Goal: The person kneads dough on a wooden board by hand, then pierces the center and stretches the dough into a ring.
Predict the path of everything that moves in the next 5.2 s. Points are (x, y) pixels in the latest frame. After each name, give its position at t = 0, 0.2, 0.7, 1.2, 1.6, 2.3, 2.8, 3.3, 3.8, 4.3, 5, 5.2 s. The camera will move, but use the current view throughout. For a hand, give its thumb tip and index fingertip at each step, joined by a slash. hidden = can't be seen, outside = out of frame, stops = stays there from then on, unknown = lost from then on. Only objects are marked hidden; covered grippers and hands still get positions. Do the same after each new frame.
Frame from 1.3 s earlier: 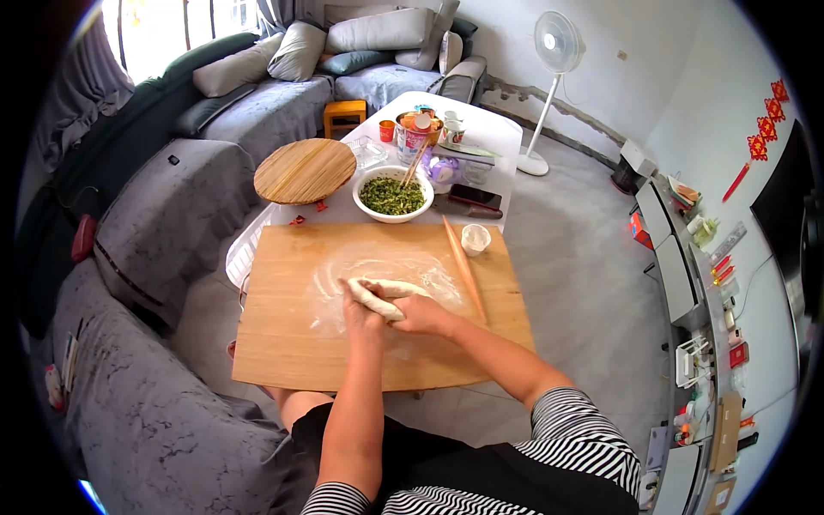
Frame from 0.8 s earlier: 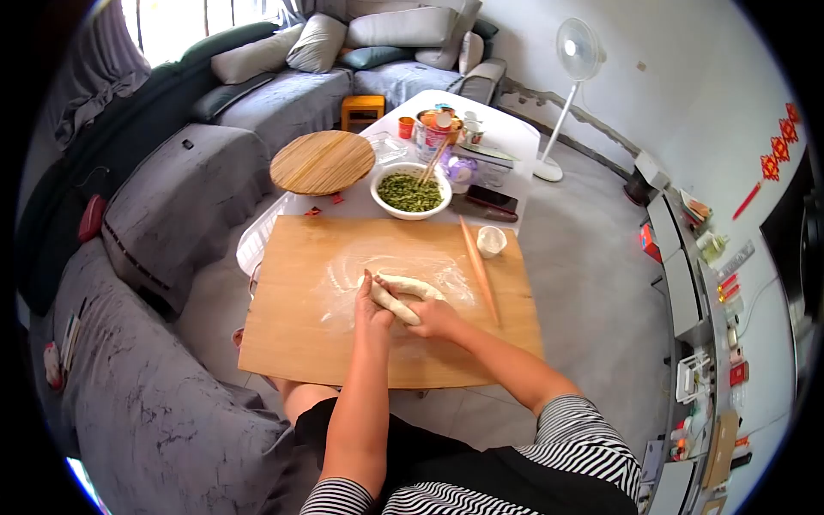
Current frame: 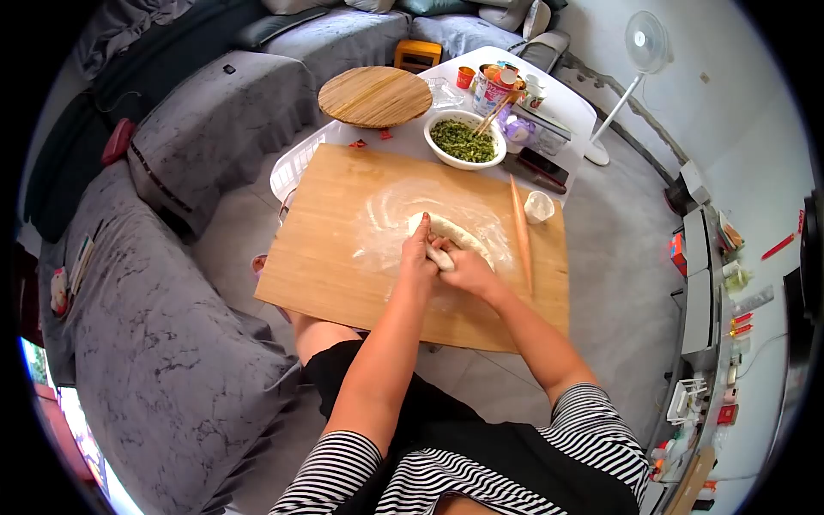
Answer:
left hand: (424, 210)/(426, 226) (418, 214)/(420, 231) (409, 212)/(414, 227) (406, 210)/(413, 221) (423, 214)/(424, 224) (418, 214)/(417, 228) (411, 211)/(417, 224) (409, 212)/(411, 225) (415, 205)/(425, 219) (416, 209)/(419, 228) (404, 207)/(416, 223) (405, 209)/(413, 222)
right hand: (437, 274)/(438, 260) (453, 280)/(455, 268) (436, 278)/(439, 265) (437, 283)/(438, 266) (435, 274)/(437, 269) (433, 257)/(429, 258) (451, 290)/(455, 274) (441, 278)/(447, 260) (445, 286)/(443, 265) (435, 276)/(436, 256) (427, 283)/(430, 257) (446, 284)/(454, 260)

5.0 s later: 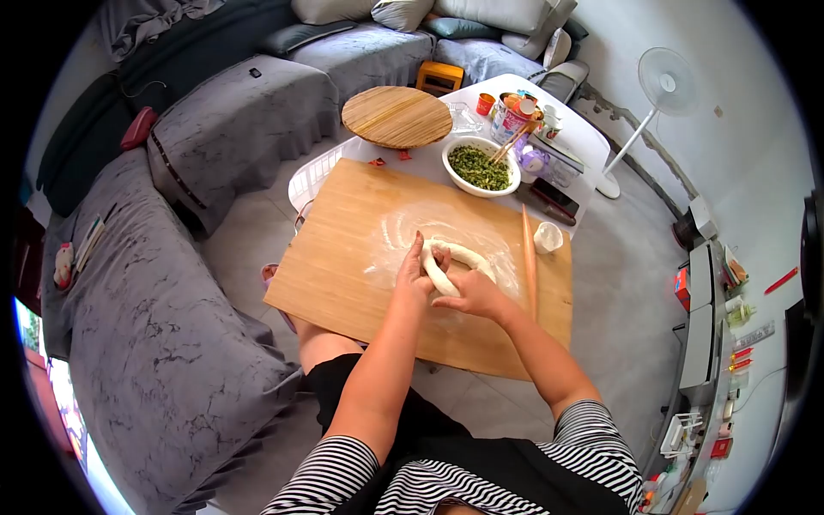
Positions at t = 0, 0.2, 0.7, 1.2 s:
left hand: (418, 229)/(428, 245) (419, 230)/(426, 244) (421, 233)/(423, 249) (441, 234)/(451, 237)
right hand: (436, 304)/(440, 279) (453, 307)/(463, 284) (445, 299)/(452, 290) (439, 291)/(438, 271)

